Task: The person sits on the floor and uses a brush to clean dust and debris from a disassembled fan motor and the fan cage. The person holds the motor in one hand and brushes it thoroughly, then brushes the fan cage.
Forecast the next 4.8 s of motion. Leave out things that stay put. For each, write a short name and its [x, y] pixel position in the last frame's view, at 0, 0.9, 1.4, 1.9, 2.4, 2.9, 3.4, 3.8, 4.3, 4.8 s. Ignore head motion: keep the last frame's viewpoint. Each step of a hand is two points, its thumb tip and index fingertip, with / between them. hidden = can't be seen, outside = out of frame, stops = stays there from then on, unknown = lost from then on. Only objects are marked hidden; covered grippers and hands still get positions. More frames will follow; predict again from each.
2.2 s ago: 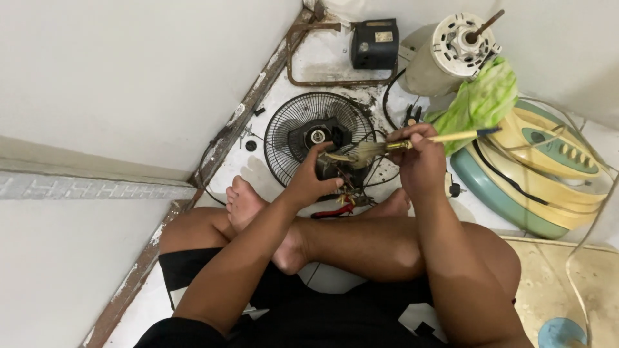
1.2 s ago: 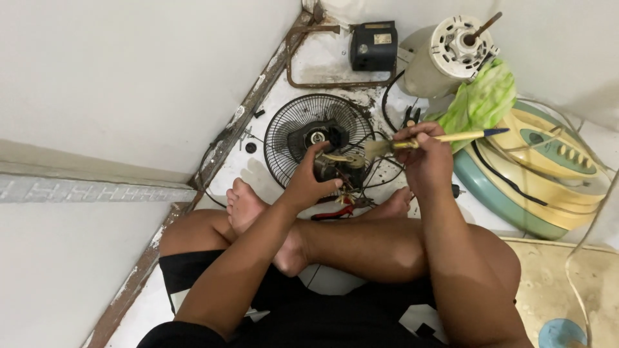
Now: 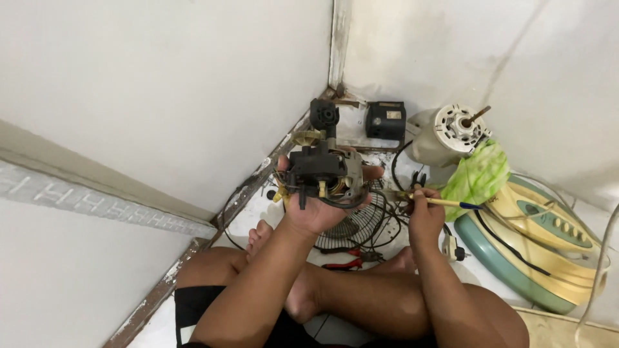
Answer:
yellow paintbrush with blue tip: [430, 201] [426, 199] [427, 160] [441, 135] [435, 146] [422, 158] [414, 157] stops
black fan motor with wires: [322, 169] [323, 154] [361, 169] [394, 134] [405, 155] [403, 171] stops
round black wire fan cage: [343, 215] [343, 215] [343, 215] [343, 215] [343, 215] [343, 215] [343, 215] [343, 215] [323, 154] [322, 152]
black-handled screwdriver: hidden [342, 209] hidden hidden hidden [341, 170] [278, 165] [271, 180] [264, 184] [264, 184]
left hand: [278, 156]/[345, 148] [300, 158]/[309, 141] [339, 167]/[339, 158] [379, 139]/[368, 114] [390, 156]/[380, 131] [330, 182]/[325, 174] [254, 163]/[254, 164] [251, 178]/[246, 174] [317, 183]/[303, 150] [319, 175]/[308, 141]
right hand: [419, 193]/[415, 192] [412, 192]/[412, 194] [407, 169]/[400, 155] [425, 153]/[416, 121] [420, 150]/[412, 147] [405, 176]/[426, 171] [406, 179]/[424, 169] [398, 179]/[415, 163] stops

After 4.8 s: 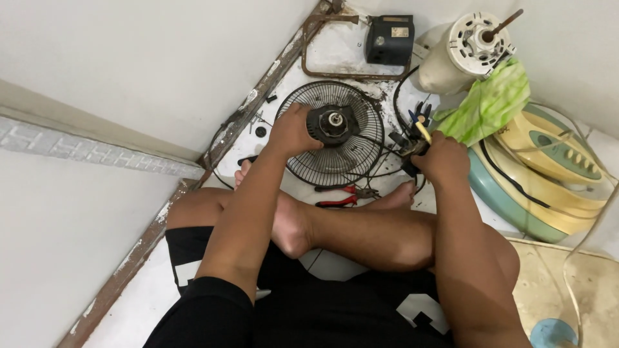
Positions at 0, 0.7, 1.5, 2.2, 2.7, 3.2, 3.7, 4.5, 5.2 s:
yellow paintbrush with blue tip: [424, 133] [427, 133] [409, 130] [406, 129] [398, 123] [402, 118] [424, 121] [441, 123] [452, 122]
round black wire fan cage: [331, 131] [332, 133] [331, 135] [331, 136] [333, 137] [334, 124] [341, 110] [356, 100] [338, 86]
left hand: [320, 148]/[310, 108] [323, 157]/[308, 119] [332, 138]/[328, 123] [331, 142]/[328, 127] [337, 157]/[318, 113] [333, 147]/[329, 106] [334, 143]/[321, 104] [274, 110]/[296, 107] [260, 108]/[277, 126]
right hand: [412, 160]/[433, 141] [413, 157]/[435, 137] [401, 144]/[420, 123] [395, 128]/[399, 138] [387, 122]/[390, 119] [388, 119]/[396, 108] [408, 112]/[422, 110] [442, 108]/[428, 120] [443, 108]/[455, 89]

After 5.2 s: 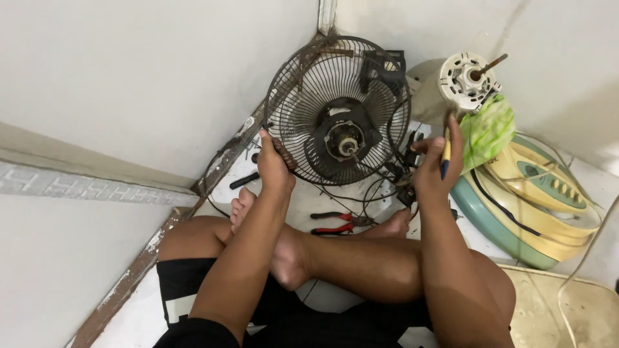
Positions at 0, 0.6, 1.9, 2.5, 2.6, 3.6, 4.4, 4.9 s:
yellow paintbrush with blue tip: [447, 150] [403, 162] [456, 146] [462, 152] [463, 149] [407, 149] [375, 153] [370, 159]
round black wire fan cage: [338, 112] [331, 113] [365, 125] [367, 121] [367, 120] [332, 135] stops
left hand: [260, 131]/[276, 148] [260, 133]/[276, 147] [300, 142]/[305, 134] [279, 139]/[330, 153] [282, 138]/[323, 146] [273, 127]/[281, 147] [313, 137]/[260, 124] [321, 147]/[272, 121]
right hand: [438, 137]/[449, 118] [396, 162]/[397, 159] [439, 137]/[448, 134] [451, 139]/[459, 137] [447, 137]/[457, 138] [384, 149]/[402, 136] [372, 159]/[374, 151] [368, 166]/[372, 156]

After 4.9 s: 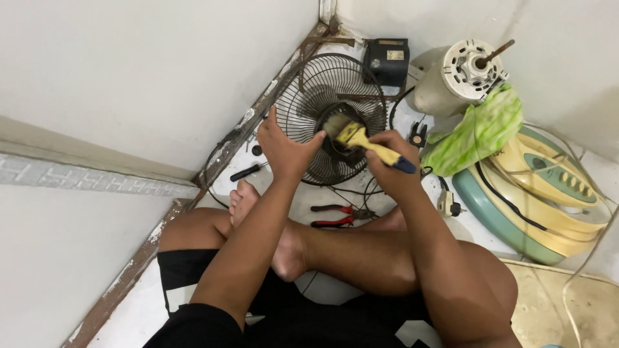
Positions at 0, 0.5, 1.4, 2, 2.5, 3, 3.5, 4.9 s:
yellow paintbrush with blue tip: [370, 145] [360, 151] [365, 140] [369, 139] [386, 128] [394, 139] [408, 137] [383, 164]
right hand: [369, 152]/[373, 142] [359, 158]/[361, 147] [364, 151]/[368, 139] [366, 142]/[375, 135] [391, 129]/[391, 132] [397, 133]/[400, 137] [413, 129]/[410, 134] [378, 160]/[378, 164]

